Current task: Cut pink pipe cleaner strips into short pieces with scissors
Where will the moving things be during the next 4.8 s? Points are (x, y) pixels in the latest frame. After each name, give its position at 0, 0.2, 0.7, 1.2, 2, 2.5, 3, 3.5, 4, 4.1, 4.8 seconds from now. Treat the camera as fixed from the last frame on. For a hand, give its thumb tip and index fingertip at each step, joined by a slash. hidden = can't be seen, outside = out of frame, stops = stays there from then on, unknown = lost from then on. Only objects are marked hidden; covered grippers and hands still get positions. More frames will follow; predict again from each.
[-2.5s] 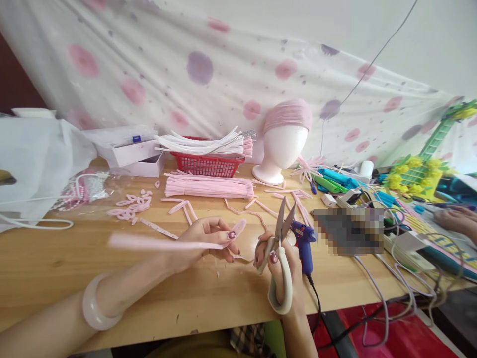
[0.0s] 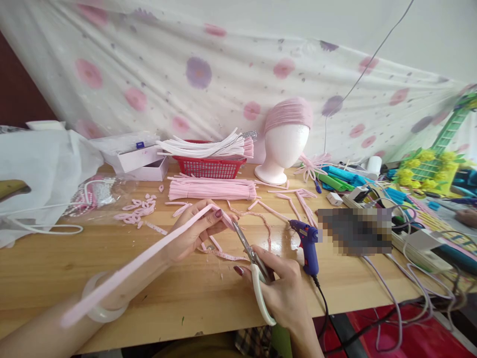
white-handled scissors: (254, 265) (255, 263) (255, 263) (253, 264) (259, 262) (259, 261) (276, 263) (258, 256) (258, 256) (258, 257) (246, 275)
pink pipe cleaner with folded end: (196, 217) (195, 216) (199, 227) (198, 228) (204, 212) (204, 211) (201, 216) (206, 222) (207, 216) (206, 215) (199, 226)
left hand: (223, 211)/(219, 220) (223, 210)/(220, 219) (226, 216)/(217, 223) (226, 218)/(218, 223) (228, 223)/(236, 227) (229, 223)/(236, 227) (228, 217)/(236, 222) (232, 221)/(235, 228) (234, 221)/(237, 228) (234, 222)/(236, 230) (230, 220)/(229, 228)
right hand: (241, 270)/(244, 263) (241, 270)/(245, 266) (243, 272)/(245, 259) (242, 271)/(246, 265) (249, 260)/(255, 248) (249, 259)/(253, 250) (255, 262)/(258, 250) (248, 255)/(253, 244) (250, 255)/(254, 249) (249, 256)/(254, 252) (234, 281)/(227, 275)

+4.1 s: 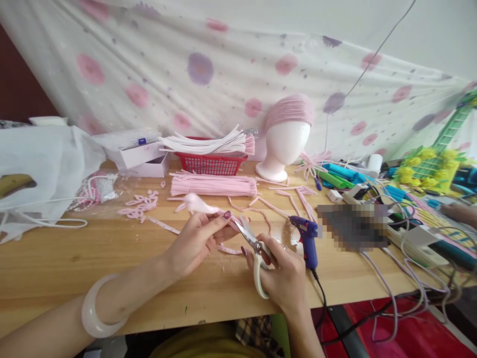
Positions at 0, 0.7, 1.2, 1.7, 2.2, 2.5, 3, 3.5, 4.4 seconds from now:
white-handled scissors: (259, 251) (248, 267) (249, 263) (275, 253) (256, 256) stops
pink pipe cleaner with folded end: (209, 209) (202, 219) (201, 223) (201, 203) (212, 200) (210, 202) (216, 212) (217, 211) (206, 220)
left hand: (236, 215)/(238, 223) (232, 214)/(231, 221) (233, 217)/(232, 223) (228, 210)/(230, 217) stops
right hand: (250, 249)/(255, 246) (237, 271)/(229, 267) (232, 264)/(232, 267) (261, 257)/(251, 251) (243, 265)/(250, 260) (244, 262)/(250, 256) (245, 260)/(252, 258) (245, 259)/(253, 261) (245, 259)/(252, 256)

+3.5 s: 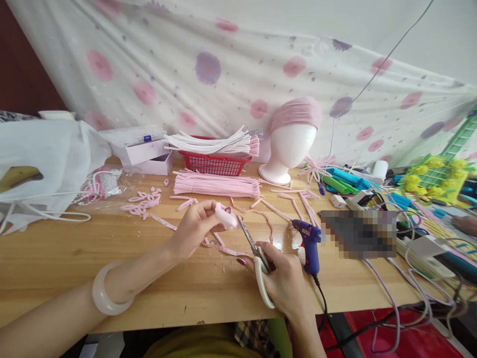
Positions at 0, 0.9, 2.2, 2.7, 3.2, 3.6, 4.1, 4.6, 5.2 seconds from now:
white-handled scissors: (258, 258) (259, 259) (258, 258) (259, 257) (258, 259) (257, 259) (265, 258) (257, 243) (260, 227)
pink pipe cleaner with folded end: (221, 212) (210, 220) (205, 219) (205, 217) (207, 221) (209, 227) (207, 225) (189, 184) (203, 194)
left hand: (234, 210)/(233, 219) (240, 216)/(232, 220) (237, 212)/(229, 218) (236, 210)/(230, 217) (235, 213)/(227, 220) (238, 216)/(230, 221) (236, 215)/(228, 221) (217, 191)/(215, 197) (218, 194)/(220, 201)
right hand: (246, 262)/(254, 263) (246, 261)/(254, 259) (248, 261)/(254, 257) (249, 257)/(255, 255) (246, 262)/(253, 261) (247, 262)/(254, 261) (251, 257)/(257, 257) (266, 250)/(257, 233) (268, 236)/(255, 222)

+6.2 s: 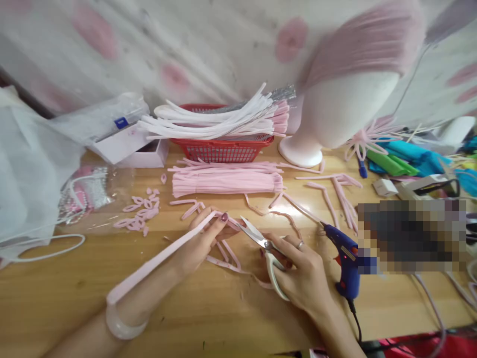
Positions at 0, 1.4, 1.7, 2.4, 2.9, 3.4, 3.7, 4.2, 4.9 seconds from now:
white-handled scissors: (269, 249) (275, 240) (270, 254) (268, 264) (318, 278) (331, 316) (330, 335) (289, 301) (285, 267)
pink pipe cleaner with folded end: (200, 228) (214, 199) (191, 191) (223, 206) (255, 210) (208, 253) (200, 307) (181, 320) (210, 255)
left hand: (227, 215)/(226, 222) (226, 208)/(225, 214) (207, 200)/(208, 206) (233, 225)/(225, 232) (277, 231)/(267, 238) (253, 256)/(248, 259) (240, 277)/(234, 270) (192, 312)/(211, 325) (198, 265)/(219, 272)
right hand: (272, 254)/(263, 236) (273, 243)/(270, 231) (284, 255)/(271, 241) (273, 265)/(262, 245) (322, 277)/(308, 263) (306, 320)/(297, 302) (303, 342)/(290, 312) (269, 305)/(270, 280) (257, 268)/(257, 248)

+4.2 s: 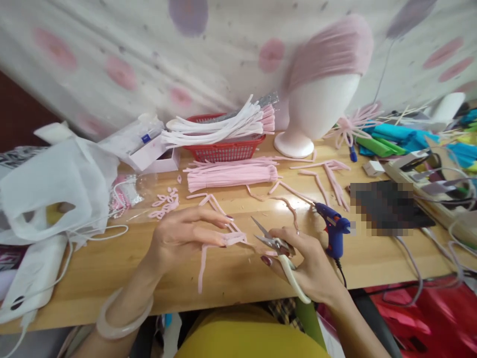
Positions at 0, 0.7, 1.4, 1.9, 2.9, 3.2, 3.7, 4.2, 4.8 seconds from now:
white-handled scissors: (281, 253) (274, 227) (285, 202) (257, 218) (255, 230) (256, 229) (269, 227) (265, 236) (272, 228)
pink pipe cleaner with folded end: (209, 244) (222, 223) (243, 211) (219, 196) (214, 192) (214, 193) (212, 191) (216, 192) (150, 211)
left hand: (214, 239)/(225, 247) (215, 223)/(227, 221) (216, 222)/(225, 228) (222, 189)/(223, 194) (218, 190)/(220, 195) (219, 190)/(221, 195) (217, 187)/(216, 196) (217, 196)/(221, 199) (159, 213)/(148, 212)
right hand: (266, 256)/(267, 241) (255, 228)/(255, 219) (260, 201)/(264, 198) (238, 221)/(243, 213) (249, 229)/(247, 225) (250, 227)/(248, 226) (254, 225)/(258, 219) (256, 241)/(255, 232) (282, 234)/(265, 219)

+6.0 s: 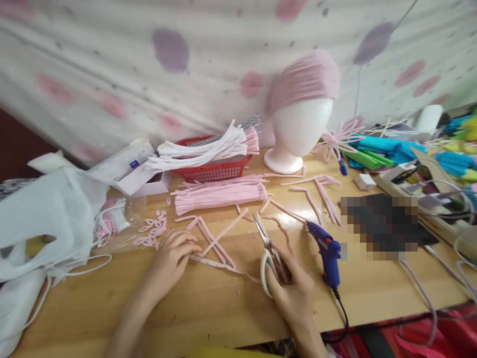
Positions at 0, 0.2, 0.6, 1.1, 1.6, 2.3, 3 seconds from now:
white-handled scissors: (269, 251) (271, 255) (279, 255) (277, 255) (287, 255) (245, 251) (245, 251)
bent pink pipe cleaner: (283, 209) (283, 209) (283, 209) (285, 202) (222, 187) (203, 219) (209, 246)
left hand: (188, 249)/(201, 255) (183, 242)/(198, 248) (257, 210)/(259, 209) (257, 198)/(257, 199) (199, 189)/(194, 189) (165, 227)/(161, 229) (188, 229)/(193, 222)
right hand: (269, 266)/(270, 249) (270, 269)/(273, 250) (277, 271)/(280, 254) (275, 273)/(280, 254) (282, 269)/(289, 251) (254, 248)/(257, 230) (225, 253)/(222, 264)

